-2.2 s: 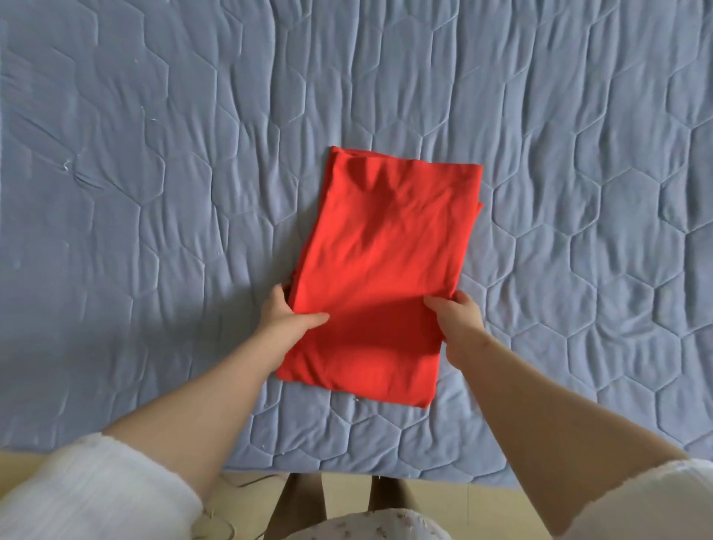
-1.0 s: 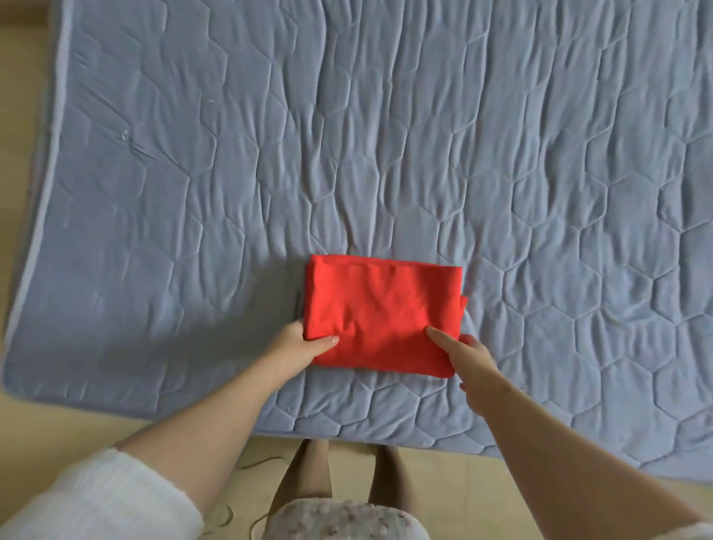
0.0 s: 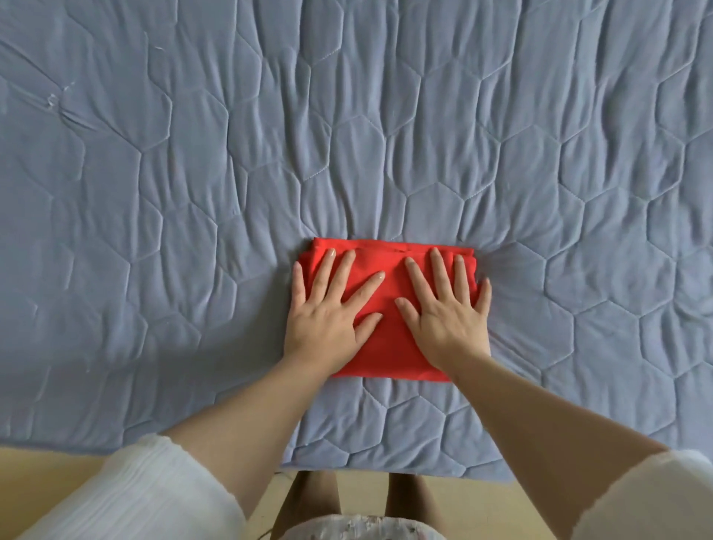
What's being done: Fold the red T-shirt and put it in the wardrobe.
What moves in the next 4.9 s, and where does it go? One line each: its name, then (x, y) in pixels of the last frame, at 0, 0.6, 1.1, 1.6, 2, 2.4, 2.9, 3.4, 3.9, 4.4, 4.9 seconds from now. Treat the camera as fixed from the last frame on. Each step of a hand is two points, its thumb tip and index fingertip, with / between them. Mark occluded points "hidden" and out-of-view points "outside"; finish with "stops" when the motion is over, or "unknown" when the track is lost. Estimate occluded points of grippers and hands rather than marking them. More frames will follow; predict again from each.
red T-shirt: (387, 310) (395, 314) (263, 212) hidden hidden hidden hidden hidden hidden hidden hidden
left hand: (373, 313)/(372, 274) (334, 288)/(329, 289) outside/(73, 183) unknown
right hand: (399, 298)/(410, 255) (446, 296)/(452, 304) (378, 62)/(377, 138) unknown

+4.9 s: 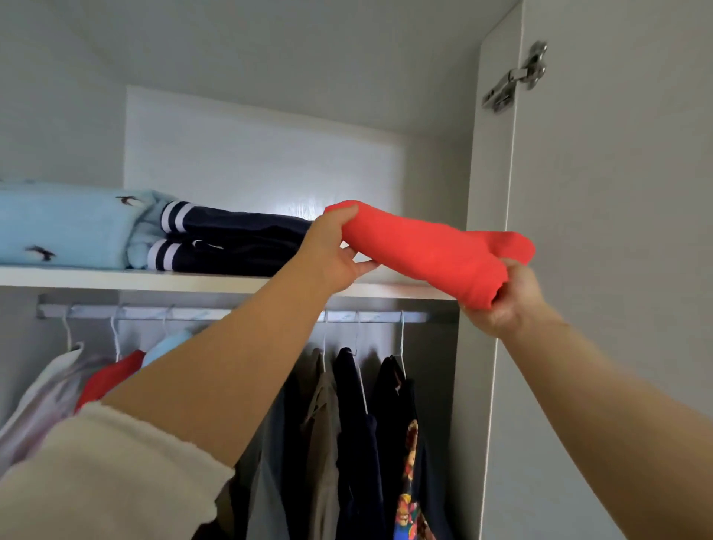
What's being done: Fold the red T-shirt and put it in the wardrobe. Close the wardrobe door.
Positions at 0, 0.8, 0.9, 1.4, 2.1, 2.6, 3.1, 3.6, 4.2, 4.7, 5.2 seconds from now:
red T-shirt: (429, 253) (371, 256) (367, 257) (367, 262) stops
left hand: (360, 213)/(354, 208) (314, 217)/(317, 203) (316, 227)/(313, 216) (314, 233)/(310, 217) (304, 240)/(302, 217) (180, 310)/(194, 282) unknown
right hand: (474, 270)/(480, 255) (379, 256)/(378, 250) (376, 261)/(371, 253) (343, 235)/(352, 225) (335, 248)/(336, 235) (257, 308)/(272, 283) outside unknown

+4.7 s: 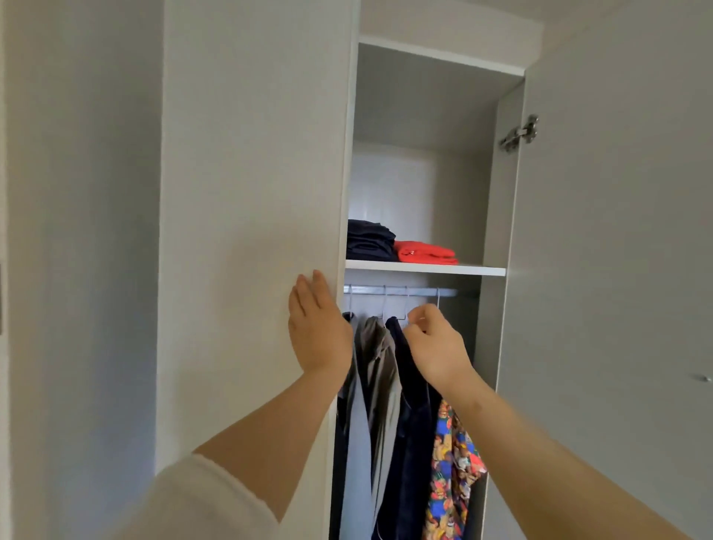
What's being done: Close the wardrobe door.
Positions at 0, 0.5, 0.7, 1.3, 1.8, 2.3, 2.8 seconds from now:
white wardrobe door with black knob: (251, 312) (305, 294) stops
white wardrobe door with black knob: (610, 312) (610, 312) (610, 312) (636, 314) (550, 309) (452, 296) (443, 293)
left hand: (345, 308)/(307, 267) (402, 335)/(397, 315) (481, 320)/(480, 308) (574, 347)/(578, 338) (454, 331)/(462, 310) (348, 320)/(346, 289) (345, 323)/(344, 290)
right hand: (409, 322)/(404, 316) (471, 328)/(467, 318) (561, 323)/(555, 307) outside (551, 349)/(547, 321) (405, 327)/(396, 326) (390, 316)/(379, 316)

